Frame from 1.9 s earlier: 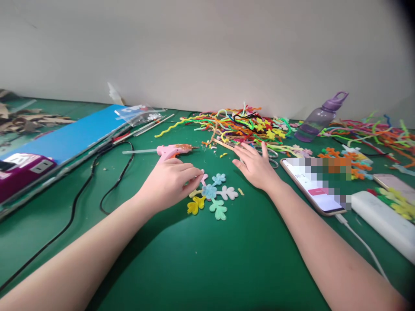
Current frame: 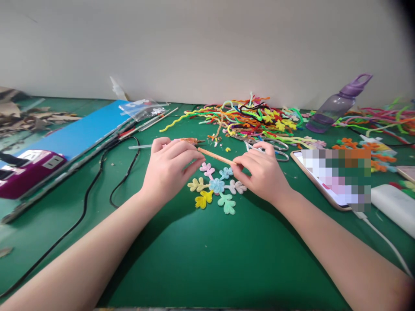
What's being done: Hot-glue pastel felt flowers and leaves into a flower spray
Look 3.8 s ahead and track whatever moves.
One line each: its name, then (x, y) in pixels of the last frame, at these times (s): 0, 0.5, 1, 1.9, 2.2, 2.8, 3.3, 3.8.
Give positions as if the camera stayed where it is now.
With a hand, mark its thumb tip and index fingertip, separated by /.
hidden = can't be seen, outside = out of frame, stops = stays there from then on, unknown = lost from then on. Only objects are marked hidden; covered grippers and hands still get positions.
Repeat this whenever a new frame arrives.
wooden craft stick: (217, 157) (227, 157) (224, 156) (220, 168) (220, 159) (225, 153) (223, 161) (220, 171)
left hand: (203, 160)/(202, 160) (197, 155)/(192, 166) (204, 163)/(206, 155) (208, 165)/(206, 169) (202, 160)/(200, 163) (190, 153)/(192, 150) (207, 166)/(210, 160) (211, 174)/(216, 170)
right hand: (235, 164)/(237, 168) (243, 157)/(247, 169) (243, 158)/(245, 168) (231, 171)/(233, 176) (235, 164)/(238, 171) (244, 157)/(244, 164) (239, 164)/(236, 163) (231, 173)/(227, 171)

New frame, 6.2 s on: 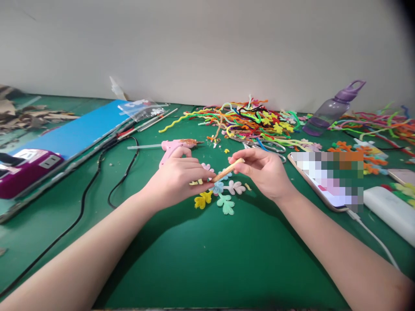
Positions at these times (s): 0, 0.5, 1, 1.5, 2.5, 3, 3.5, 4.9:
wooden craft stick: (227, 170) (224, 173) (222, 173) (222, 171) (218, 173) (219, 180) (220, 180) (235, 150)
left hand: (214, 183)/(213, 180) (214, 185)/(213, 182) (212, 186)/(211, 183) (213, 184)/(210, 182) (208, 177)/(211, 177) (213, 183)/(213, 184) (213, 183)/(212, 185) (207, 169)/(213, 169)
right hand: (235, 168)/(235, 159) (232, 170)/(227, 161) (229, 175)/(229, 165) (230, 182)/(230, 183) (231, 175)/(225, 167) (227, 179)/(224, 179) (227, 179)/(225, 180) (226, 185)/(220, 172)

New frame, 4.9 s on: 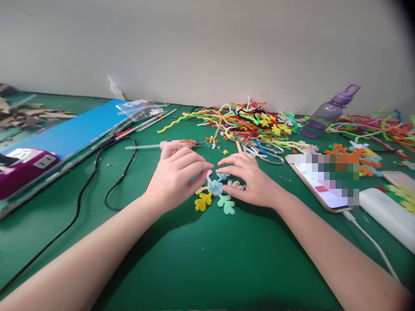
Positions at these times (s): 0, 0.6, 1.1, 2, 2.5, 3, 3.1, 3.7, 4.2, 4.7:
pastel felt flower spray: (215, 187) (215, 187) (216, 188) (228, 165) (225, 173) (220, 168) (219, 168) (215, 167) (214, 170) (214, 172)
left hand: (206, 170)/(213, 170) (205, 168)/(211, 166) (205, 170)/(201, 178) (207, 163)/(199, 139) (222, 183)/(219, 174) (218, 175)/(210, 174) (218, 175)/(211, 172) (214, 167)/(208, 162) (215, 170)/(211, 163) (215, 173)/(207, 169)
right hand: (225, 186)/(219, 173) (216, 197)/(214, 179) (217, 195)/(213, 182) (227, 172)/(230, 160) (221, 180)/(228, 167) (227, 173)/(234, 151) (225, 175)/(227, 162) (225, 174)/(223, 173) (223, 177)/(222, 180) (224, 171)/(226, 182)

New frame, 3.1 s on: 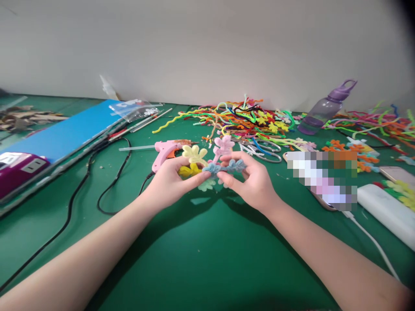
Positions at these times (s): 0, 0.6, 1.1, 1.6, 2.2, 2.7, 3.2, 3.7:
pastel felt flower spray: (213, 168) (209, 167) (208, 171) (208, 173) (207, 172) (209, 178) (213, 189) (213, 175)
left hand: (213, 175)/(206, 172) (207, 167)/(202, 162) (209, 170)/(206, 164) (209, 173)/(201, 169) (211, 174)/(200, 175) (211, 180)/(207, 174) (213, 192)/(208, 195) (210, 175)/(207, 167)
right hand: (220, 175)/(222, 162) (220, 174)/(218, 173) (217, 177)/(217, 180) (219, 171)/(221, 183) (216, 173)/(218, 182) (223, 165)/(221, 172) (221, 169)/(219, 164) (224, 165)/(224, 165)

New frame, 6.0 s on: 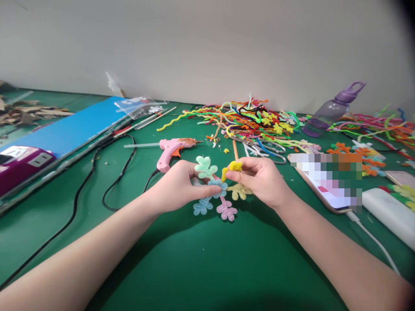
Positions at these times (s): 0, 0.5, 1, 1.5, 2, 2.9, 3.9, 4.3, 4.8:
pastel felt flower spray: (219, 187) (221, 189) (221, 190) (220, 191) (220, 190) (216, 172) (222, 177) (222, 179) (225, 176)
left hand: (222, 192)/(214, 191) (225, 192)/(214, 190) (226, 194)/(214, 193) (223, 196)/(216, 193) (224, 192)/(213, 193) (221, 175)/(214, 171) (217, 176)/(212, 182) stops

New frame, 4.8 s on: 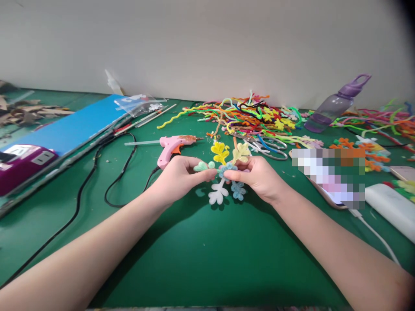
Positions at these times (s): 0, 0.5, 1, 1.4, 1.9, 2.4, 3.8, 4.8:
pastel felt flower spray: (225, 172) (225, 164) (220, 171) (219, 172) (222, 181) (222, 184) (220, 175) (220, 178)
left hand: (218, 174)/(212, 180) (221, 172)/(217, 168) (218, 170)/(216, 168) (217, 179)/(212, 173) (220, 188)/(216, 178) (221, 188)/(217, 180) (221, 179)/(218, 173) (220, 180)/(216, 177)
right hand: (223, 175)/(225, 173) (228, 163)/(225, 162) (225, 168)/(221, 165) (227, 171)/(223, 165) (228, 187)/(220, 170) (229, 191)/(223, 177) (224, 178)/(226, 172) (222, 177)/(224, 176)

